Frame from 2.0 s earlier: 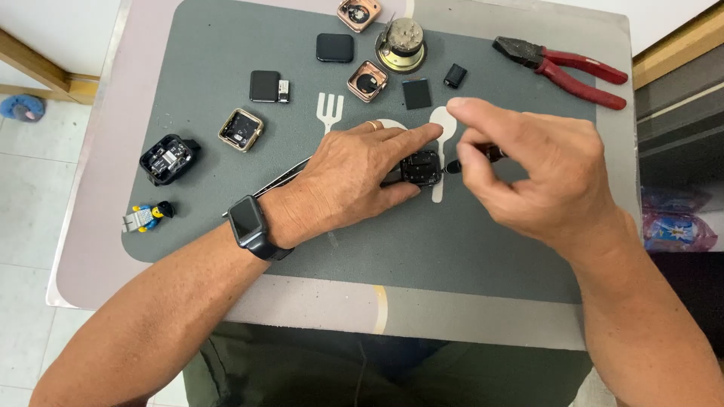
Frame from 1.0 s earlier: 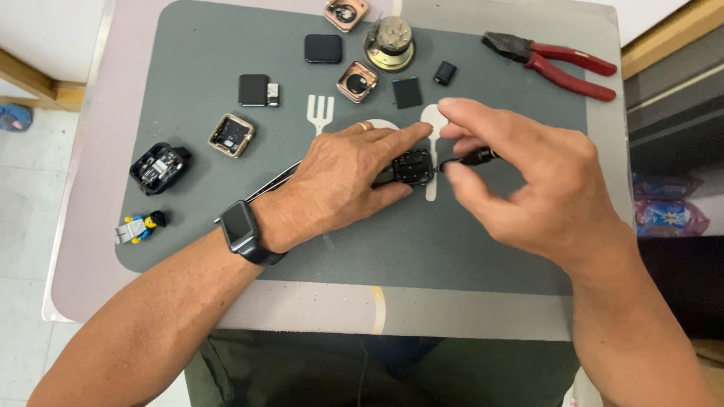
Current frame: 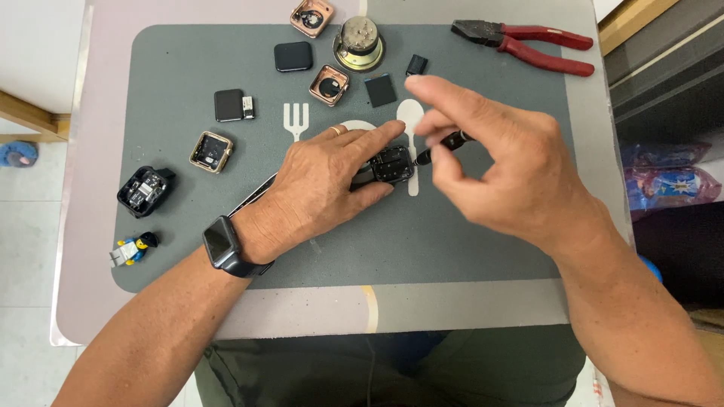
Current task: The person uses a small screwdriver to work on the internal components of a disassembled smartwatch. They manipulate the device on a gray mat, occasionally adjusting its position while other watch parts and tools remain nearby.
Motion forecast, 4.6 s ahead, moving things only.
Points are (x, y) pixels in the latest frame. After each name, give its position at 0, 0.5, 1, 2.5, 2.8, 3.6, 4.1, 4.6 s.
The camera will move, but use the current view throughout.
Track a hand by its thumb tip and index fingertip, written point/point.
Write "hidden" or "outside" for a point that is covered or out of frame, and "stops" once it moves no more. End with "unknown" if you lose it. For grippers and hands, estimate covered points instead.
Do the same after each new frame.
black precision screwdriver: (450, 142) (453, 144) (447, 143) (444, 147) (442, 148) (443, 149) (446, 147) (489, 83)
left hand: (387, 189)/(396, 123) (387, 188)/(397, 124) (385, 188)/(396, 124) (384, 189)/(395, 123) (385, 188)/(393, 125) (384, 188)/(395, 123) (384, 190)/(395, 125) (374, 170)/(374, 102)
right hand: (447, 139)/(417, 86) (429, 131)/(421, 83) (442, 138)/(413, 94) (433, 128)/(406, 111) (439, 136)/(405, 111) (426, 133)/(407, 108) (448, 146)/(414, 104) (503, 61)/(507, 8)

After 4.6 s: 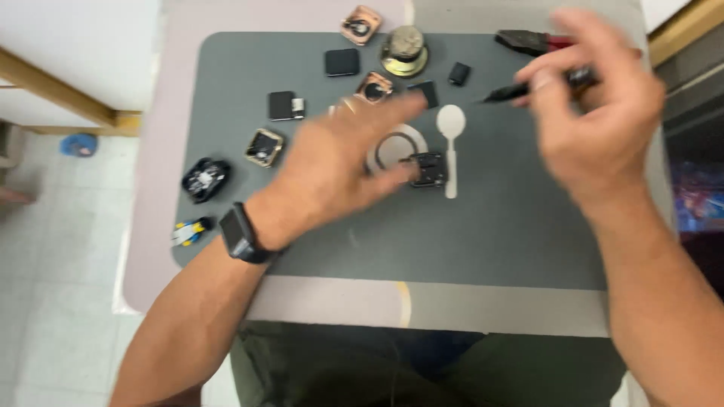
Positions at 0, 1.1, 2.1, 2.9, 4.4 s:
black precision screwdriver: (532, 87) (518, 144) hidden (522, 138) (549, 101)
silver curved tweezers: hidden (430, 171) (425, 169) (382, 70) (333, 166)
left hand: (412, 167)/(418, 103) (396, 176)/(378, 192) (402, 163)/(373, 178) (368, 67)/(361, 81) (328, 172)/(315, 164)
right hand: (548, 67)/(555, 15) (532, 103)/(529, 57) (488, 126)/(475, 90) (532, 102)/(540, 53) (540, 88)/(540, 35)

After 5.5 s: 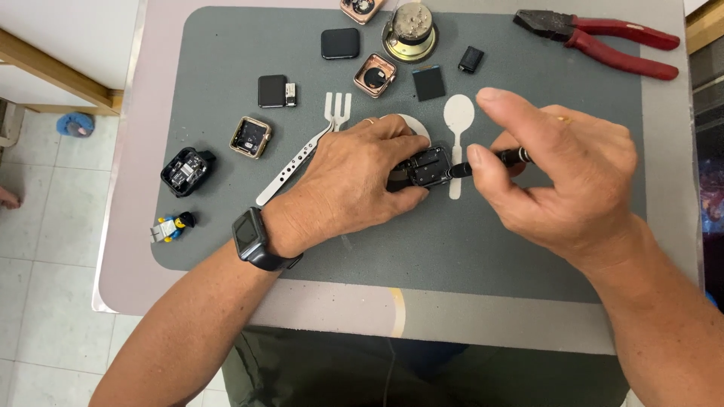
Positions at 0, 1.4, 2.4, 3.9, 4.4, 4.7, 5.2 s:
black precision screwdriver: (501, 159) hidden (471, 157) (468, 161) (472, 158) (475, 158) (461, 169)
left hand: (421, 189)/(427, 146) (413, 187)/(407, 163) (419, 188)/(427, 160) (422, 190)/(416, 165) (422, 188)/(426, 159) (423, 189)/(421, 162) (422, 191)/(416, 166)
right hand: (487, 129)/(490, 99) (455, 162)/(440, 161) (466, 147)/(416, 106) (461, 144)/(405, 113) (441, 142)/(421, 114) (445, 143)/(420, 112) (472, 163)/(399, 123)

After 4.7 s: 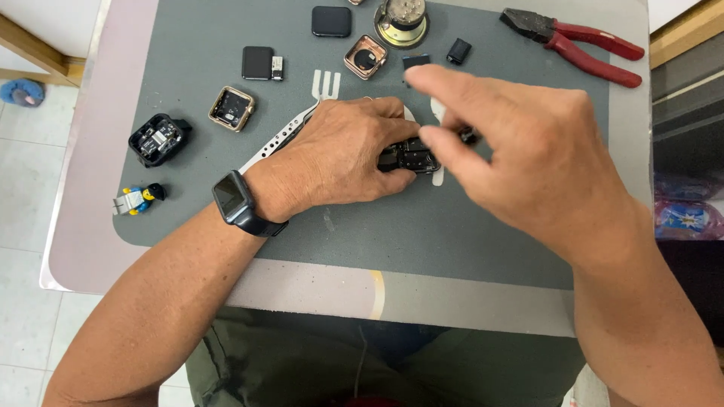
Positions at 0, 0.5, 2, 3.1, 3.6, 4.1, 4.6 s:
black precision screwdriver: (465, 136) (453, 145) (455, 134) (476, 123) (496, 109) (553, 76) (566, 84)
left hand: (409, 171)/(407, 145) (407, 173)/(402, 149) (410, 175)/(416, 140) (410, 175)/(414, 141) (424, 165)/(429, 136) (409, 117)/(411, 112) outside
right hand: (436, 121)/(416, 85) (462, 141)/(396, 93) (440, 121)/(407, 82) (458, 103)/(442, 79) (474, 82)/(469, 53) (532, 42)/(535, 9) (549, 71)/(570, 16)

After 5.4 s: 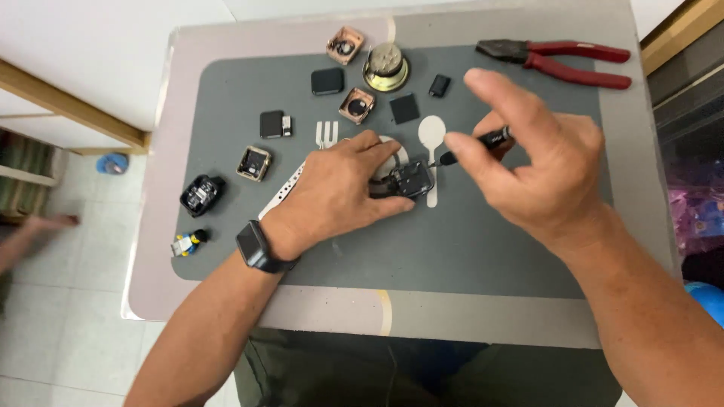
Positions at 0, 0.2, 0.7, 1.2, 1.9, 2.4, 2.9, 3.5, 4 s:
black precision screwdriver: (486, 141) (458, 157) (451, 159) (433, 163) (404, 150) (448, 135) (453, 146) (443, 153) (437, 151)
black smartwatch internal module: (413, 180) (412, 180) (410, 180) (408, 181) (408, 182) (430, 182) (432, 183) (424, 186) (425, 187)
left hand: (409, 206)/(396, 145) (412, 203)/(403, 168) (409, 202)/(404, 166) (409, 201)/(404, 168) (407, 200)/(393, 170) (429, 203)/(409, 133) (431, 203)/(410, 169) (422, 202)/(410, 180) (420, 202)/(406, 181)
right hand: (451, 128)/(480, 80) (429, 144)/(444, 112) (426, 144)/(436, 113) (417, 144)/(399, 129) (411, 150)/(417, 156) (429, 147)/(438, 152) (437, 140)/(415, 118) (429, 149)/(393, 118) (417, 154)/(394, 119)

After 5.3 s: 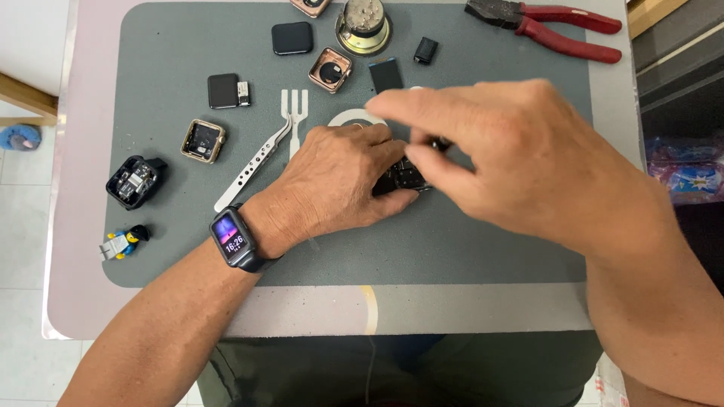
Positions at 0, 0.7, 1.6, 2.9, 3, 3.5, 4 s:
black precision screwdriver: (437, 146) (425, 158) (420, 158) (420, 164) (424, 155) stops
right hand: (423, 136)/(380, 116) (430, 156)/(361, 120) (423, 155)/(358, 124) (424, 160)/(350, 131) (406, 146)/(368, 127) (422, 152)/(361, 124) (413, 144)/(370, 121)

